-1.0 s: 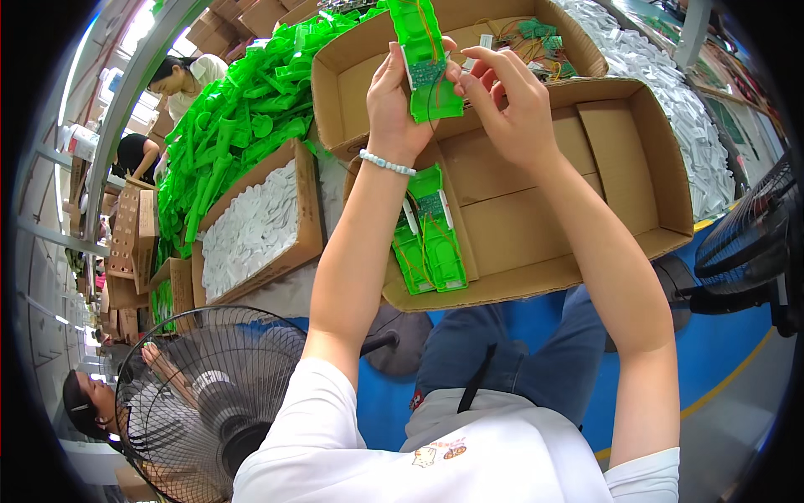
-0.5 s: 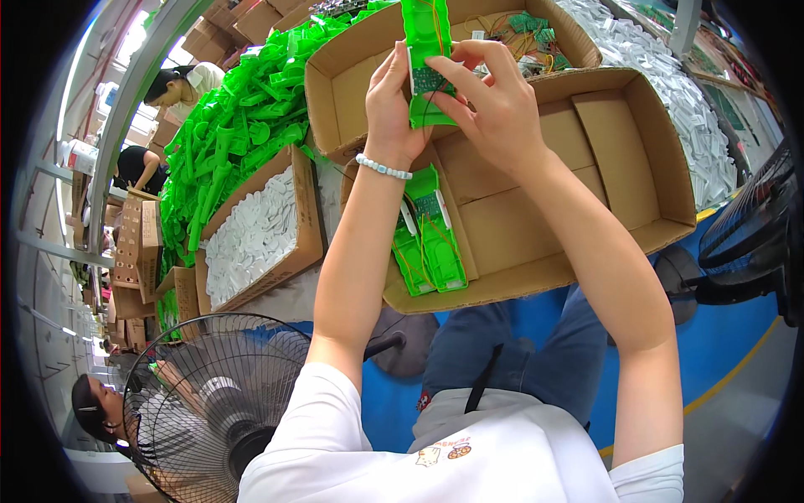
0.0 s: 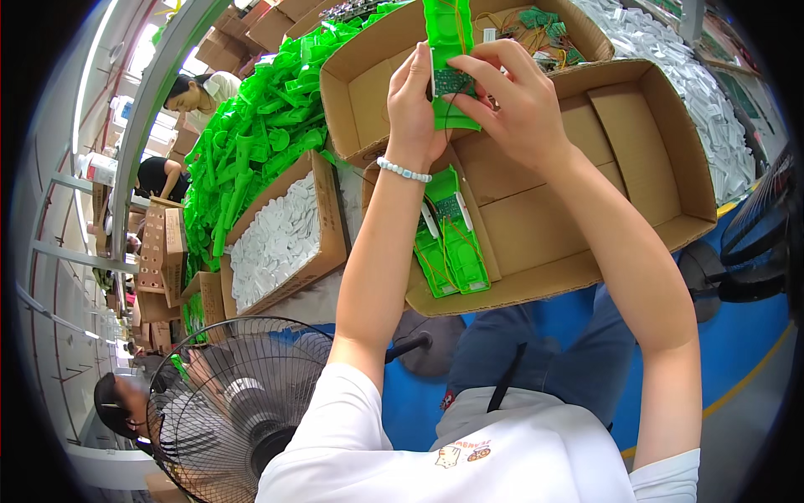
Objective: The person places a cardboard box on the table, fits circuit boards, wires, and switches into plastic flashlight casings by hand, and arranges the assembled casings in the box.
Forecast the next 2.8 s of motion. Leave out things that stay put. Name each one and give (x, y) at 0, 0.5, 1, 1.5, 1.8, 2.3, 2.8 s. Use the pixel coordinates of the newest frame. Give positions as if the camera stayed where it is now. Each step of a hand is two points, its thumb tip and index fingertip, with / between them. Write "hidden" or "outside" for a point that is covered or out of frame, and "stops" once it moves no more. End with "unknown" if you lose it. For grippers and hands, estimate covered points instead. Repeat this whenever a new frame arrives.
green flashlight casing with circuit board and wires: (452, 60) (408, 63) (420, 57) (420, 61) (423, 59) (425, 59) (444, 52)
left hand: (416, 44)/(459, 49) (376, 60)/(409, 39) (385, 50)/(423, 40) (390, 54)/(421, 42) (385, 54)/(423, 37) (391, 53)/(431, 36) (418, 46)/(444, 32)
right hand: (455, 98)/(457, 65) (461, 98)/(455, 85) (448, 108)/(459, 93) (464, 84)/(471, 78) (469, 75)/(473, 70) (468, 83)/(470, 67) (475, 85)/(468, 74)

